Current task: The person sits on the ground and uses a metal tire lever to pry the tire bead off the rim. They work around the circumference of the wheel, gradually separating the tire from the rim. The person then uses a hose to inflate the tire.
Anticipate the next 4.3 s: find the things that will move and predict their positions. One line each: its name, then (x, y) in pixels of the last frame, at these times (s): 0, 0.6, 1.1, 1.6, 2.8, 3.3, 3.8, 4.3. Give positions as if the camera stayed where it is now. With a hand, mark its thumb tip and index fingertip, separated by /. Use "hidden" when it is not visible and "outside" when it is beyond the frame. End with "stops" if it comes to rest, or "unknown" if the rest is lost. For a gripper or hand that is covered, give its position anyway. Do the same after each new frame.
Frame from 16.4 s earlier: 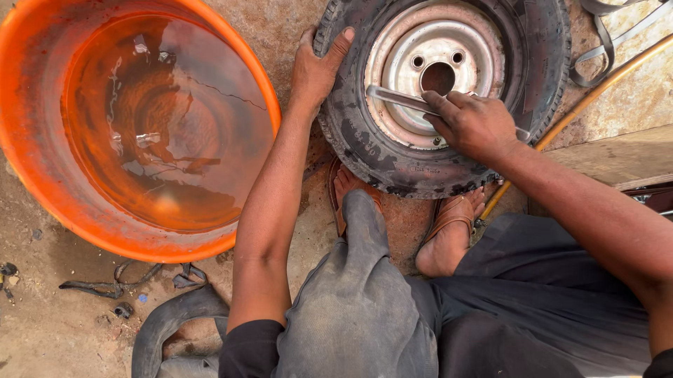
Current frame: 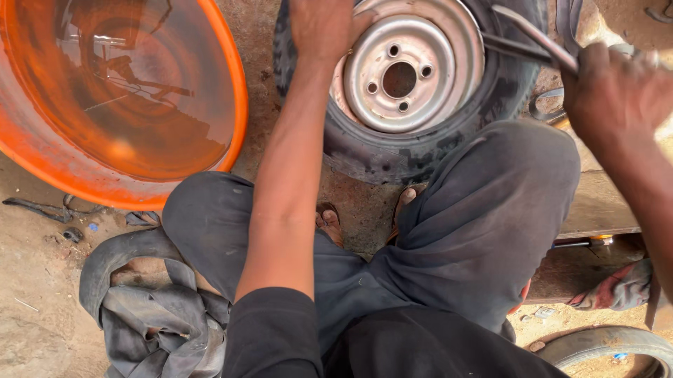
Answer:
black tire on silver rim: hidden (420, 98) (420, 92) (420, 88) (425, 83) (424, 84) (425, 82) (424, 88)
flat metal tire lever: (531, 54) (543, 108) (540, 103) (533, 104) (561, 74) (574, 80) (550, 92) (542, 93)
metal tire lever with curved tip: (557, 53) (565, 118) (565, 113) (557, 117) (544, 117) (569, 135) (563, 127) (563, 109)
right hand: (558, 68)/(589, 76) (553, 149)/(577, 152) (558, 143)/(574, 143) (549, 150)/(563, 146) (570, 137)/(573, 134) (579, 159)/(596, 161) (561, 134)/(573, 133) (559, 121)/(573, 122)

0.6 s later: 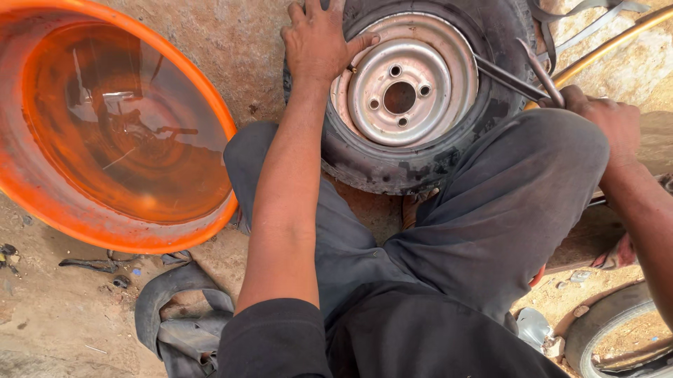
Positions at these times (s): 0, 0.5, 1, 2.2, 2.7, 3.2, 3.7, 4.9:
black tire on silver rim: (400, 98) (399, 92) (397, 89) (401, 82) (401, 83) (401, 82) (400, 89) (388, 75)
flat metal tire lever: (517, 84) (517, 77) (513, 77) (529, 45) (543, 48) (527, 61) (521, 64) (492, 51)
metal tire lever with curved tip: (549, 84) (550, 78) (545, 82) (524, 91) (552, 103) (550, 92) (549, 73) (634, 30)
left hand: (376, 41)/outside (374, 33)/outside (377, 31)/outside outside outside outside outside outside
right hand: (543, 117)/(569, 115) (548, 110)/(566, 105) (543, 117)/(557, 110) (553, 105)/(557, 101) (566, 125)/(584, 123) (549, 101)/(562, 96) (546, 86)/(562, 84) (602, 68)/(588, 68)

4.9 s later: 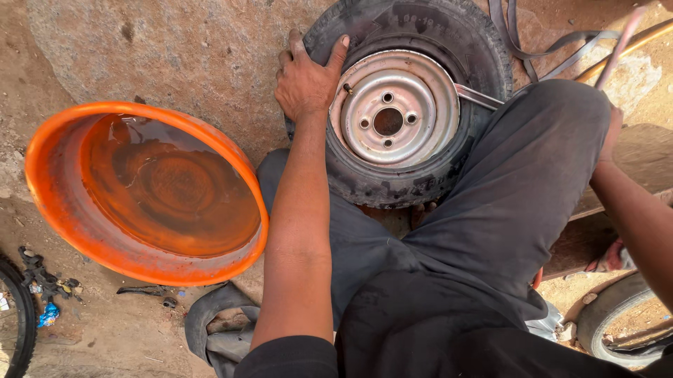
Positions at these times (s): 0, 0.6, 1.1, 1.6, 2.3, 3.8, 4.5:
metal tire lever with curved tip: (613, 61) (454, 111) (378, 131) (358, 149) (310, 167) (353, 169) (344, 177)
left hand: (346, 44)/(292, 32) (330, 39)/(296, 42) (331, 44)/(299, 46) (364, 75)/(309, 22) (360, 78)/(311, 29) (359, 61)/(313, 23) (355, 57)/(314, 28)
right hand: (586, 95)/(574, 94) (461, 124)/(472, 111) (383, 138)/(386, 134) (360, 153)/(357, 157) (290, 159)/(290, 166) (348, 175)/(348, 178) (329, 186)/(340, 186)

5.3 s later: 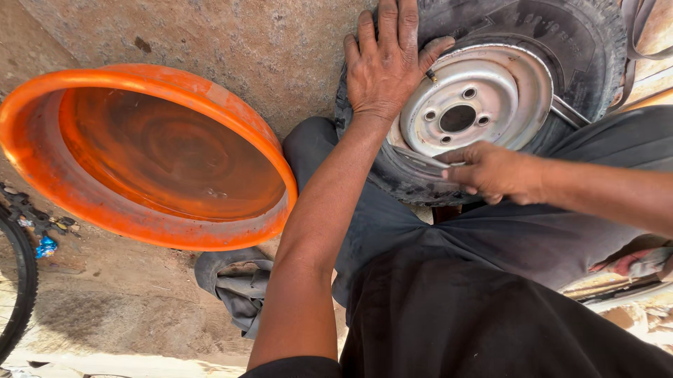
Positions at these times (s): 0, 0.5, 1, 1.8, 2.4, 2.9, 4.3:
black tire on silver rim: (457, 118) (451, 118) (454, 119) (458, 120) (452, 119) (440, 121) (452, 124)
metal tire lever with curved tip: (436, 164) (390, 184) (378, 180) (457, 147) (450, 145) (436, 177) (390, 200)
right hand: (443, 174)/(435, 162) (380, 194)/(378, 186) (365, 193)/(354, 183) (470, 154)/(468, 141) (460, 146)/(449, 141) (438, 186)/(436, 179) (365, 222)/(392, 193)

